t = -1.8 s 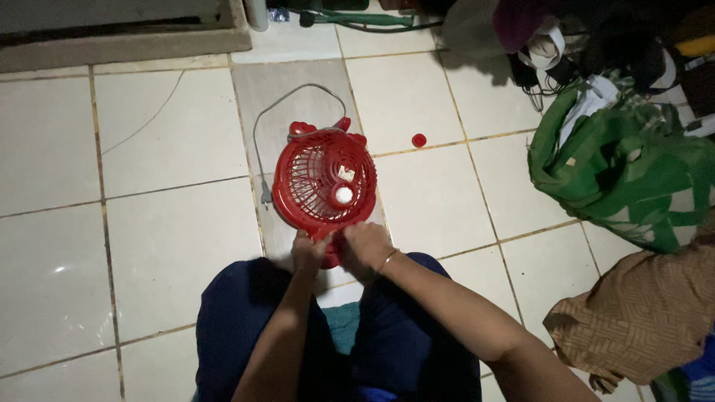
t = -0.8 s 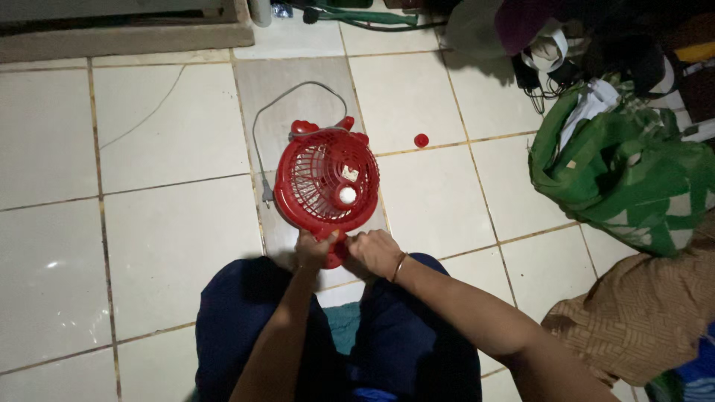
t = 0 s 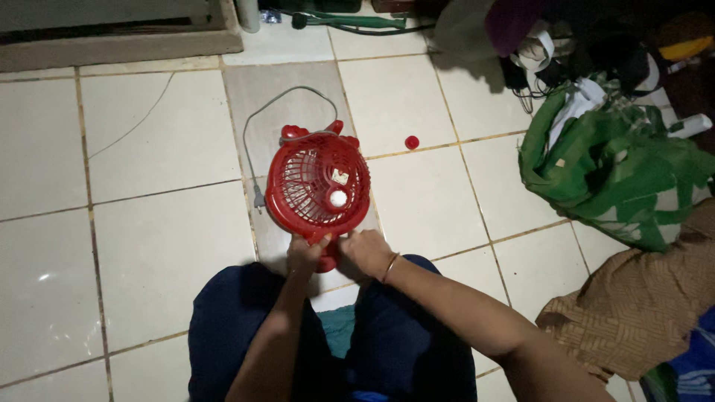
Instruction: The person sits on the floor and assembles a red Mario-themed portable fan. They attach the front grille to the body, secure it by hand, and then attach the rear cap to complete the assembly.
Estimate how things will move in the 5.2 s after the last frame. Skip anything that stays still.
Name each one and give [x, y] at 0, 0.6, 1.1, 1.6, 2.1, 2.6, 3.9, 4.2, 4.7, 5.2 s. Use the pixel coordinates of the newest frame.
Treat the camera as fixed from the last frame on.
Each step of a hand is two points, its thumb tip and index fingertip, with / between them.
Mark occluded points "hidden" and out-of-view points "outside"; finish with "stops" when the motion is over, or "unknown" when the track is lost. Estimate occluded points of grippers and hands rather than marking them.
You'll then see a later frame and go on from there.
red Mario-themed portable fan: [318, 192] [318, 193] [319, 190] [327, 179] [341, 188] [351, 146] [350, 125] [343, 128] [317, 146] [327, 152]
small round red cap: [411, 143] [411, 143] [411, 143] [411, 143] [411, 143] [411, 143] [403, 156] [379, 184] [352, 210] [355, 212]
yellow-handled screwdriver: [344, 236] [365, 235] [382, 234] [386, 202] [398, 181] [412, 157] [394, 149] [377, 174] [373, 191] [385, 197]
left hand: [327, 237]/[311, 225] [327, 237]/[306, 226] [323, 228]/[318, 222] [326, 228]/[280, 209] [348, 260]/[340, 211] [347, 161]/[330, 122] [340, 101]/[322, 81] [324, 109]/[301, 82] [288, 126]/[270, 109] [303, 137]/[283, 114]
right hand: [350, 249]/[351, 247] [362, 233]/[361, 246] [396, 250]/[385, 242] [366, 198]/[368, 211] [376, 195]/[376, 207] [393, 163]/[387, 171] [396, 166]/[400, 160] [375, 194]/[376, 189] [366, 209]/[362, 208] [374, 223]/[380, 214]

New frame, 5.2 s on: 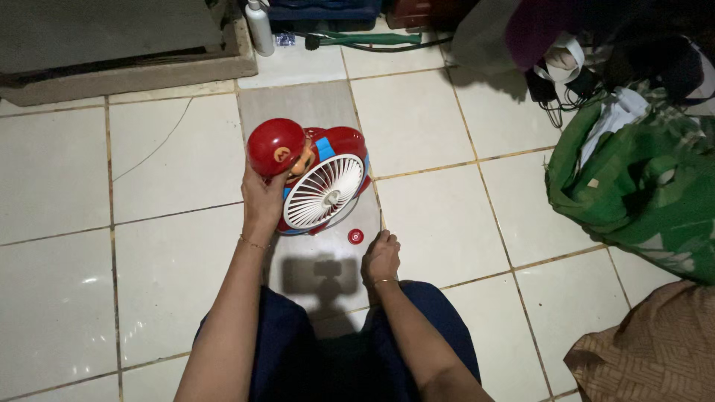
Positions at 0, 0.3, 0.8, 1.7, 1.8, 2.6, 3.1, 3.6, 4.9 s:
red Mario-themed portable fan: [314, 181] [301, 189] [285, 205] [305, 202] [305, 203] [309, 203] stops
small round red cap: [355, 237] [358, 236] [365, 234] [327, 215] [327, 215] [336, 218] [334, 219] [344, 213] [353, 219]
yellow-handled screwdriver: [382, 223] [370, 258] stops
left hand: [288, 166]/[270, 144] [239, 172]/[241, 170] [218, 177]/[230, 197] [270, 152]/[255, 155] [270, 152]/[255, 155] [305, 188]/[268, 161] [305, 192]/[269, 162] [312, 198]/[282, 167] [339, 223]/[311, 180]
right hand: [375, 248]/[381, 238] [361, 248]/[363, 235] [357, 237]/[364, 227] [318, 224]/[327, 204] [318, 225]/[326, 203] [331, 227]/[338, 207] [330, 228]/[336, 207] [339, 215]/[342, 212] [351, 225]/[352, 212]

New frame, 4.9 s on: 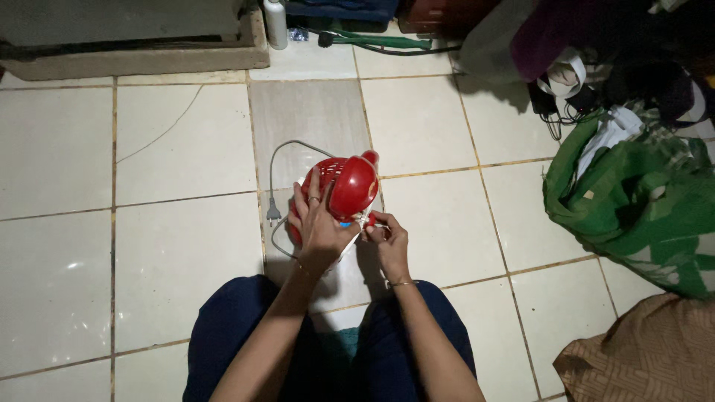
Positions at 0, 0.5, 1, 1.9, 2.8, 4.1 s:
small round red cap: [370, 221] [370, 220] [370, 218] [371, 223] [368, 223] [358, 207]
left hand: [361, 225]/[336, 181] [362, 227]/[338, 179] [359, 226]/[332, 179] [363, 231]/[334, 185] [361, 230]/[329, 182] [320, 191]/[317, 169]
right hand: [368, 227]/[369, 214] [368, 226]/[371, 214] [369, 221]/[369, 216] [378, 213]/[373, 225] [386, 217]/[374, 230] [358, 216]/[366, 204]

